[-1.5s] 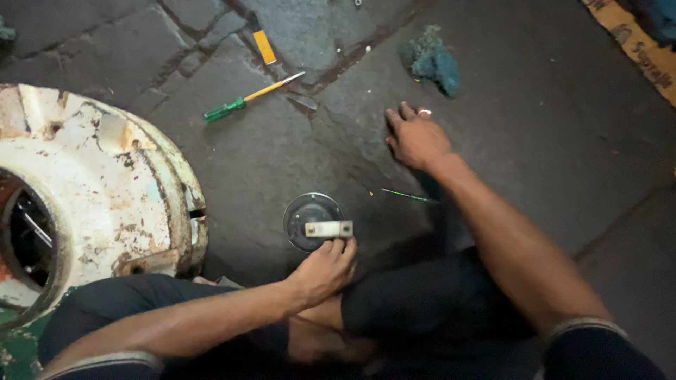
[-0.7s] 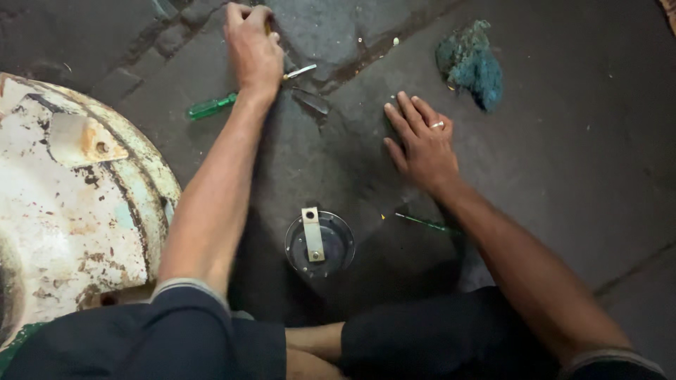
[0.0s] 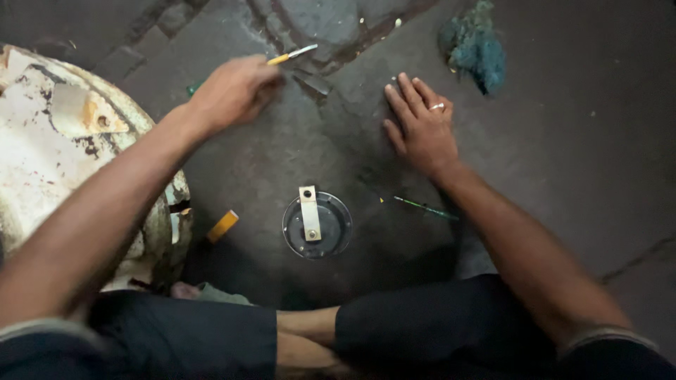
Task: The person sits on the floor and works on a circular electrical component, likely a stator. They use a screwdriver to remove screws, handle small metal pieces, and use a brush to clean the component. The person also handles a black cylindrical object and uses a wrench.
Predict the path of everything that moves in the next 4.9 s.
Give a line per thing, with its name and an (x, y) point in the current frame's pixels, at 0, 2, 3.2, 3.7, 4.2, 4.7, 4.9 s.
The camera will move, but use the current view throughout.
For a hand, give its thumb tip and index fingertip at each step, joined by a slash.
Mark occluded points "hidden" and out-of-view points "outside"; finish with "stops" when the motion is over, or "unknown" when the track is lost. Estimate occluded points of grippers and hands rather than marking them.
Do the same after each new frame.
left hand: (271, 100)/(280, 89) outside (283, 65)/(297, 49) (267, 226)/(284, 208) (275, 227)/(286, 212) (370, 36)/(379, 17) outside
right hand: (387, 126)/(389, 89) (403, 129)/(409, 91) (399, 130)/(403, 95) (406, 131)/(410, 97) (405, 129)/(407, 99) (415, 130)/(422, 95) (414, 130)/(421, 94)

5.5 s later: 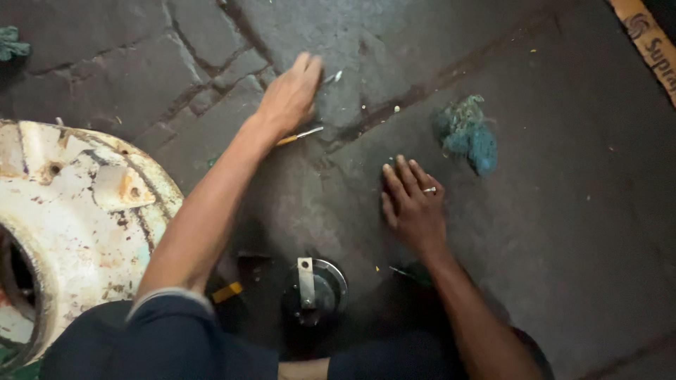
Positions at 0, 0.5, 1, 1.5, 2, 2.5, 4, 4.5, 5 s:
large green-handled screwdriver with yellow shaft: (283, 141) (283, 142) (260, 159) (269, 133) stops
small silver wrench: (325, 81) (282, 132) (295, 141) stops
dark sandpaper strip: (254, 259) (254, 259) (254, 259) (254, 259) (254, 259) hidden (151, 229) stops
small brass contact piece: hidden (244, 260) (244, 260) (244, 260) (244, 260) hidden hidden (227, 252) (201, 249)
left hand: (307, 93)/(313, 70) (270, 142)/(268, 127) (235, 175)/(235, 165) (147, 249)/(145, 226) (117, 250)/(126, 227) (82, 283)/(91, 255) (153, 258)/(139, 212) (155, 255)/(140, 206) (152, 255)/(135, 208)
right hand: (385, 194)/(387, 165) (381, 183)/(380, 152) (376, 172)/(378, 151) (261, 230)/(255, 216) (249, 240)/(244, 227) (243, 210)/(238, 204) (147, 250)/(131, 241) (241, 243)/(237, 237) (243, 242)/(240, 238)

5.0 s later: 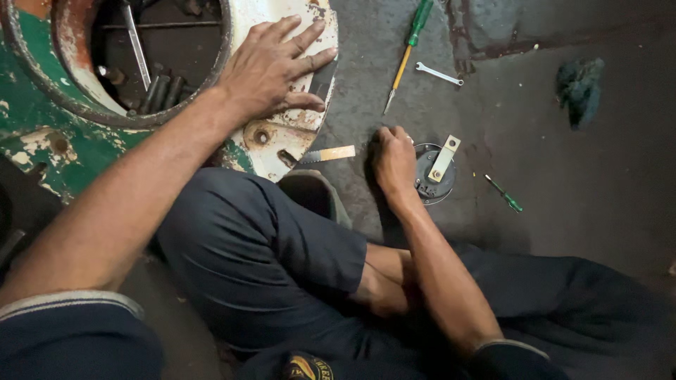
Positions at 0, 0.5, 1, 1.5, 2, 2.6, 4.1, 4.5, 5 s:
small brass contact piece: (362, 129) (351, 112) (339, 92) (329, 84) (328, 81) (325, 76) (327, 81) (332, 75) (327, 78)
right hand: (378, 143)/(377, 138) (377, 145)/(380, 139) (347, 96)/(346, 91) (335, 83)/(350, 66) (334, 82)/(351, 65) (334, 85)/(350, 68) (332, 86)/(353, 71) (333, 81)/(355, 68) (333, 80)/(353, 68)

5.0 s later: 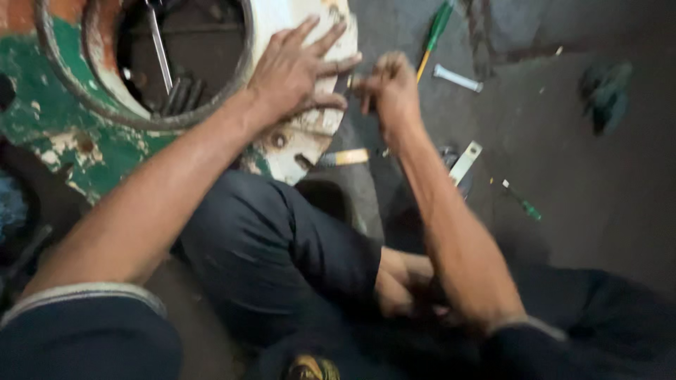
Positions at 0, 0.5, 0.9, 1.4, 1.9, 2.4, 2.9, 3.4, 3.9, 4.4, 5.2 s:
small brass contact piece: (350, 81) (352, 95) (348, 92) (353, 91) (353, 70) (350, 94) (352, 82) (355, 71) (348, 100) (354, 75) (353, 80)

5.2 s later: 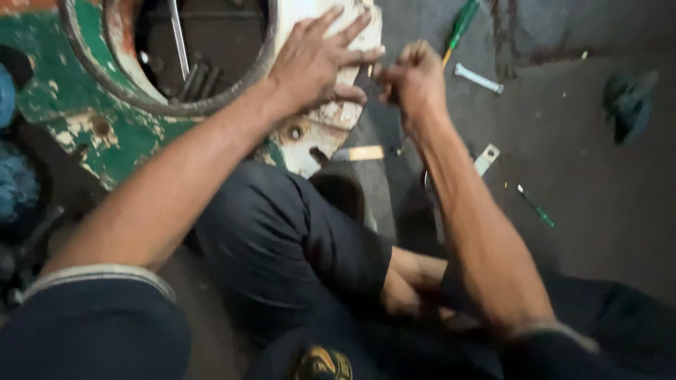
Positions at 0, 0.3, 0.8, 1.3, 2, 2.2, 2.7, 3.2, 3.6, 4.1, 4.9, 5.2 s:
small brass contact piece: (371, 71) (369, 68) (365, 91) (374, 66) (371, 73) stops
right hand: (377, 81)/(399, 76) (379, 82)/(400, 75) (375, 68)/(402, 63) (377, 70)/(401, 62) (381, 83)/(381, 73) (369, 82)/(378, 77) (382, 81)/(369, 63) (374, 84)/(365, 71) (371, 80)/(371, 68) (373, 80)/(373, 76) (377, 78)/(393, 66) (377, 78)/(386, 71)

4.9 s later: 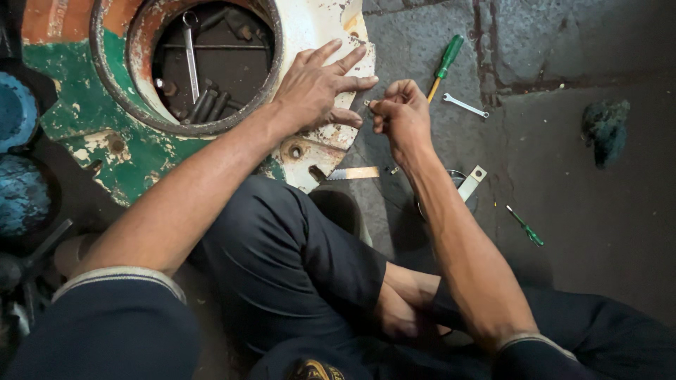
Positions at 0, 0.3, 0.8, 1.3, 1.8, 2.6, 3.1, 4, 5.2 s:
small brass contact piece: (368, 103) (367, 102) (369, 100) (367, 103) (370, 89) (366, 106) (367, 104) stops
right hand: (376, 104)/(391, 92) (376, 104)/(385, 97) (373, 99)/(386, 95) (369, 97)/(392, 90) (371, 97)/(393, 89) (371, 96)/(393, 91) (371, 91)/(394, 89) stops

